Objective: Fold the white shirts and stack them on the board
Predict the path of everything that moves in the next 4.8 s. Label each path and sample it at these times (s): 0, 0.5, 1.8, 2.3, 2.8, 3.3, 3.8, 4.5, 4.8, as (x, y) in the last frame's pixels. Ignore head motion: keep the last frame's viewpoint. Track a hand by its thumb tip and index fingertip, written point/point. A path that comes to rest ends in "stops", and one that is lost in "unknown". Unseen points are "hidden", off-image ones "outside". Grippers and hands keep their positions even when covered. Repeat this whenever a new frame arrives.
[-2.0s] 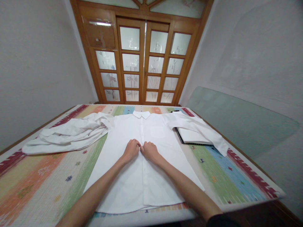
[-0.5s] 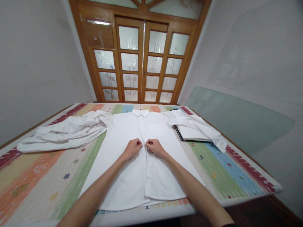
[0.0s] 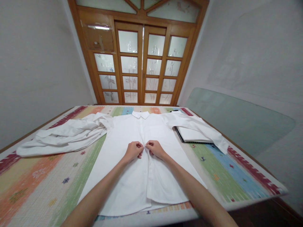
left hand: (143, 148)/(143, 149) (145, 147)/(143, 149) (142, 149)/(143, 151) (143, 148)/(142, 152) (141, 148)/(141, 151) (141, 148)/(141, 149) (141, 148)/(144, 147) (125, 152)/(123, 144) (128, 167)/(131, 156)
right hand: (146, 147)/(146, 149) (145, 148)/(145, 150) (145, 147)/(144, 149) (144, 148)/(144, 150) (144, 149)/(144, 150) (145, 149)/(145, 150) (146, 149)/(146, 148) (170, 150)/(173, 142) (159, 165)/(158, 162)

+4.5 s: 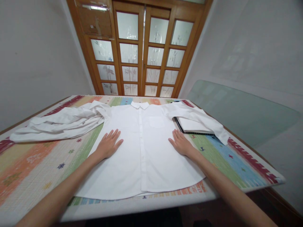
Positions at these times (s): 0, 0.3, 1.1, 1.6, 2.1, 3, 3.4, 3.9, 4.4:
left hand: (122, 141)/(121, 133) (125, 155)/(129, 145) (140, 158)/(143, 159) (141, 159)/(143, 160) (144, 158)/(141, 157) (144, 158)/(140, 163) (141, 160)/(141, 164) (142, 158)/(139, 161) (137, 155)/(136, 158)
right hand: (169, 140)/(172, 132) (156, 153)/(156, 150) (147, 158)/(146, 161) (147, 160)/(146, 159) (146, 157)/(145, 160) (144, 159)/(144, 160) (143, 160)/(145, 160) (145, 159)/(145, 160) (143, 162)/(144, 163)

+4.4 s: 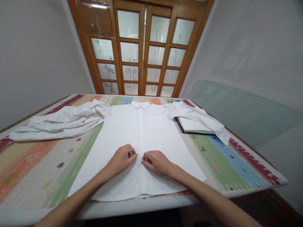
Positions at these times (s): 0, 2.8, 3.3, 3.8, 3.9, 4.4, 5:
right hand: (143, 162)/(144, 163) (139, 184)/(128, 164) (139, 184)/(128, 165) (139, 184)/(128, 165) (139, 183)/(128, 165) (141, 154)/(136, 146) (140, 116)/(138, 112)

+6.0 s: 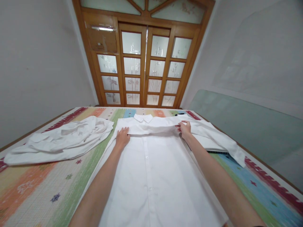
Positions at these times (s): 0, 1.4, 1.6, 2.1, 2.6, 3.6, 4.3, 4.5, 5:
left hand: (127, 135)/(128, 128) (127, 125)/(129, 123) (128, 123)/(127, 125) unknown
right hand: (178, 124)/(180, 122) (176, 130)/(175, 125) (177, 128)/(176, 123) (174, 126)/(174, 122) (175, 128)/(175, 124) (173, 128)/(172, 123) stops

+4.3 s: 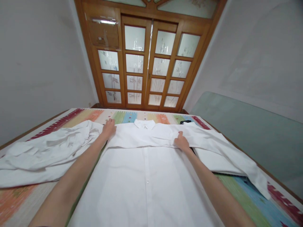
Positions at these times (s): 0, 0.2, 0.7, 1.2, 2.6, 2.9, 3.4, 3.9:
left hand: (115, 127)/(115, 122) (116, 132)/(113, 127) (126, 134)/(125, 128) (129, 148)/(129, 140) (127, 134)/(123, 129) (137, 136)/(133, 130) (126, 138)/(126, 132) (104, 137)/(108, 132)
right hand: (177, 140)/(179, 134) (177, 140)/(179, 135) (177, 139)/(178, 134) (178, 137)/(177, 133) (161, 139)/(162, 133) (161, 139)/(164, 133) stops

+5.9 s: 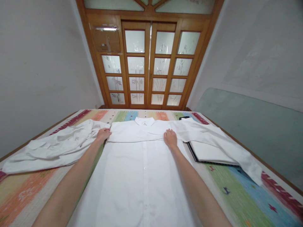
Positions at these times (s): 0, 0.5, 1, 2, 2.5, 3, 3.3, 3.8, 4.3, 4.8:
right hand: (166, 133)/(166, 132) (166, 133)/(166, 133) (166, 133)/(166, 133) (166, 133)/(166, 132) (165, 133)/(166, 132) (165, 133)/(167, 129) (165, 134)/(166, 131) (164, 142)/(165, 136) (164, 142)/(166, 136) (189, 142)/(187, 144)

